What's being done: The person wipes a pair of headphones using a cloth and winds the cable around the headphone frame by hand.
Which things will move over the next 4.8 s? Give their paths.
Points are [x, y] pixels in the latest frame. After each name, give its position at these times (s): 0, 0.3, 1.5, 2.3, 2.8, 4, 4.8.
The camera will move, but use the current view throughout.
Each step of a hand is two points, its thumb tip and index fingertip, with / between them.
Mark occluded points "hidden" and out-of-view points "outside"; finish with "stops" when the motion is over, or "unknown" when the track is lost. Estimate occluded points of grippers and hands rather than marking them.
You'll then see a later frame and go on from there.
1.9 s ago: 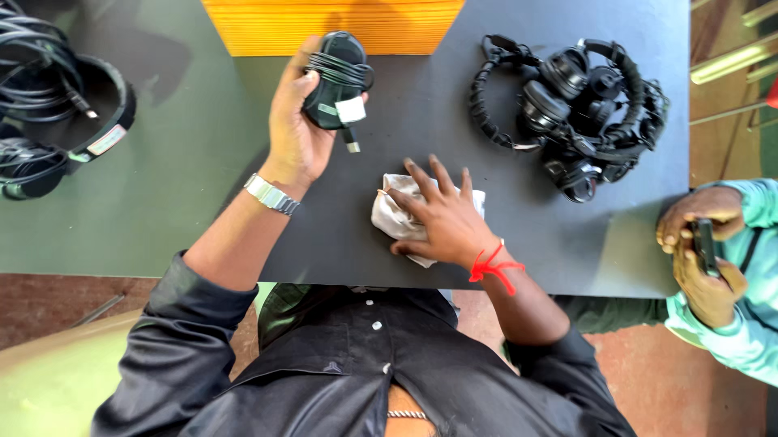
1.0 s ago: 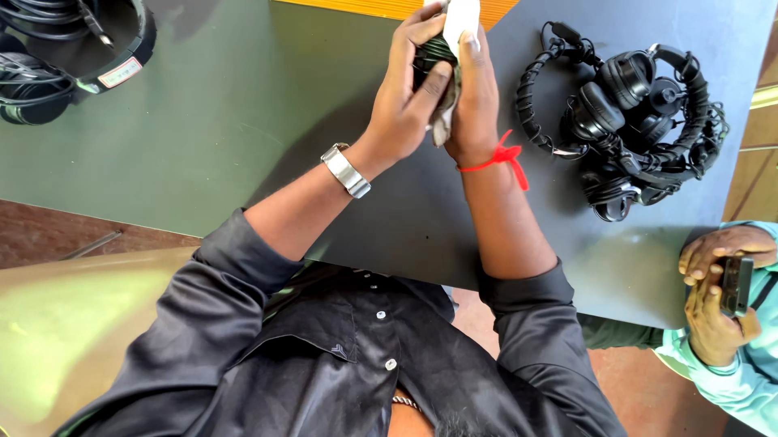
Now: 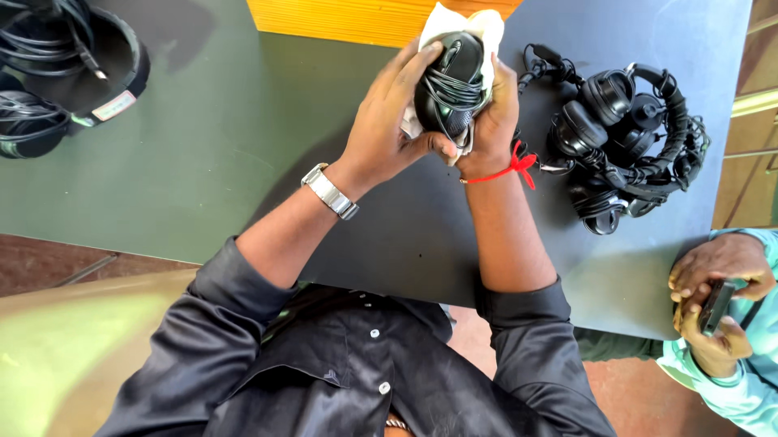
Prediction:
black computer mouse with wrapped cord: [450, 85] [441, 84] [401, 136] [404, 106] [420, 101] [428, 109] [452, 86]
white cloth: [472, 42] [468, 45] [455, 111] [440, 94] [450, 102] [457, 105] [462, 118]
left hand: [459, 155]/[431, 47] [455, 150]/[425, 45] [422, 156]/[419, 70] [414, 133]/[417, 50] [420, 135]/[428, 57] [428, 141]/[433, 67] [433, 135]/[409, 52]
right hand: [498, 62]/[460, 48] [488, 57]/[463, 35] [463, 71]/[451, 57] [447, 82]/[439, 54] [451, 71]/[444, 53] [465, 58]/[451, 54] [451, 94]/[447, 70]

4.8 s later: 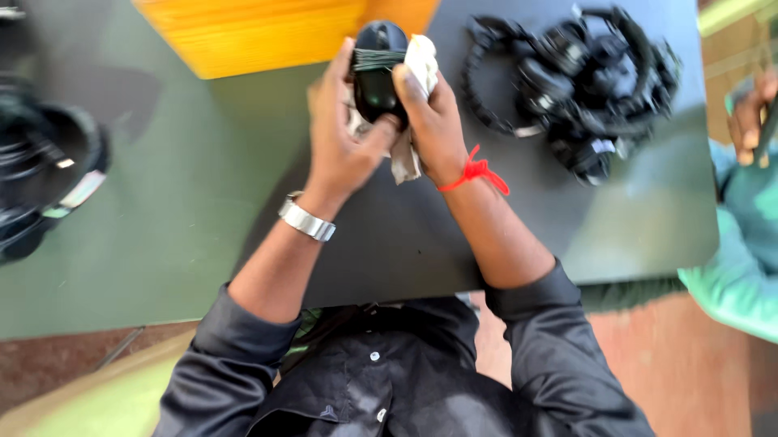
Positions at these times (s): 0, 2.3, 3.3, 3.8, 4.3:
black computer mouse with wrapped cord: [379, 70] [607, 68] stops
white cloth: [413, 97] [329, 88] [279, 99] [267, 72] [224, 58]
long black cable: hidden outside [339, 74] [332, 42] [328, 80]
left hand: [388, 120]/[340, 41] [292, 48]/[295, 13] [218, 42]/[250, 46] [175, 15]/[224, 12] outside/[185, 12]
right hand: [396, 76]/[389, 51] outside [432, 72]/[435, 60] [371, 52]/[370, 41] unknown

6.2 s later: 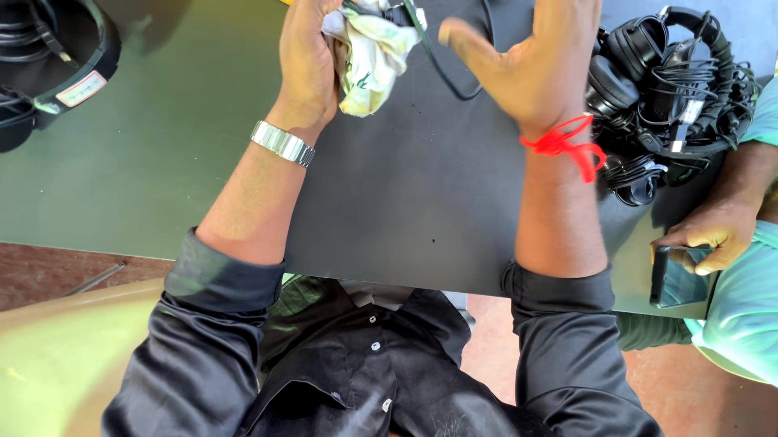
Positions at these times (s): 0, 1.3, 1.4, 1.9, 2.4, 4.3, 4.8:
white cloth: [371, 55] [403, 54] [413, 51] [434, 48] [451, 45] hidden hidden
long black cable: [450, 79] [486, 34] [416, 77] [401, 36] [402, 40] hidden [396, 207]
left hand: outside/[347, 1] [368, 20]/[376, 9] [367, 19]/[365, 9] [415, 54]/[401, 49] [401, 52]/[399, 27] unknown
right hand: [457, 36]/outside [405, 52]/[393, 27] [434, 23]/[420, 16] outside/[457, 2] outside unknown

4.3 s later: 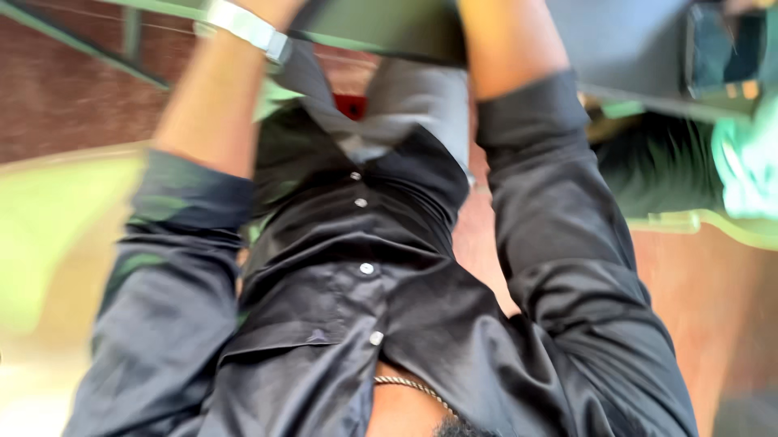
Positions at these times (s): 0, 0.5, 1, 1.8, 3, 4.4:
white cloth: hidden hidden outside outside outside [442, 9]
long black cable: hidden [389, 19] [408, 34] [352, 43] [382, 111] [340, 71]

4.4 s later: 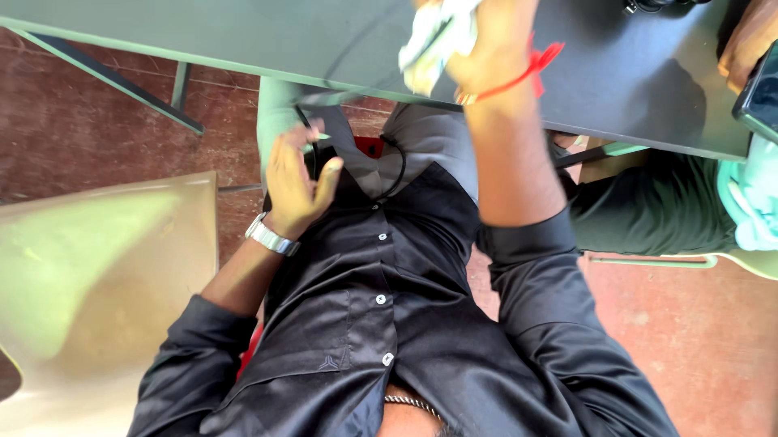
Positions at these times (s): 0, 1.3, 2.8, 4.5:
white cloth: [438, 39] [350, 23] [353, 78] [469, 40]
long black cable: [346, 95] [344, 154] [313, 141] [380, 151]
left hand: [339, 158]/[313, 133] [331, 195]/[314, 203] [378, 154]/[398, 173] [261, 148]/[248, 150]
right hand: outside/[438, 6] [382, 10]/[352, 17] [379, 57]/[363, 60] outside

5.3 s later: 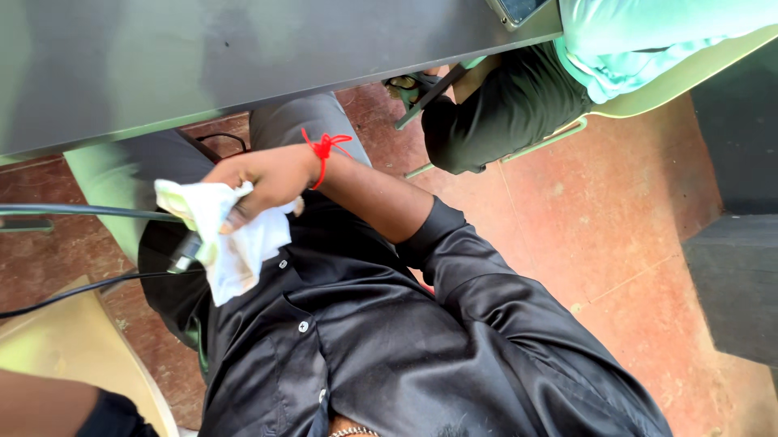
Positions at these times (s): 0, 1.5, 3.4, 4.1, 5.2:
white cloth: [229, 237] hidden hidden [204, 92] [229, 76]
long black cable: [97, 212] [267, 250] hidden [73, 209] [56, 183]
left hand: [91, 218]/[70, 198] [279, 232]/[272, 150] [186, 168]/[195, 162] [178, 181]/[206, 191] [72, 176]/[60, 160]

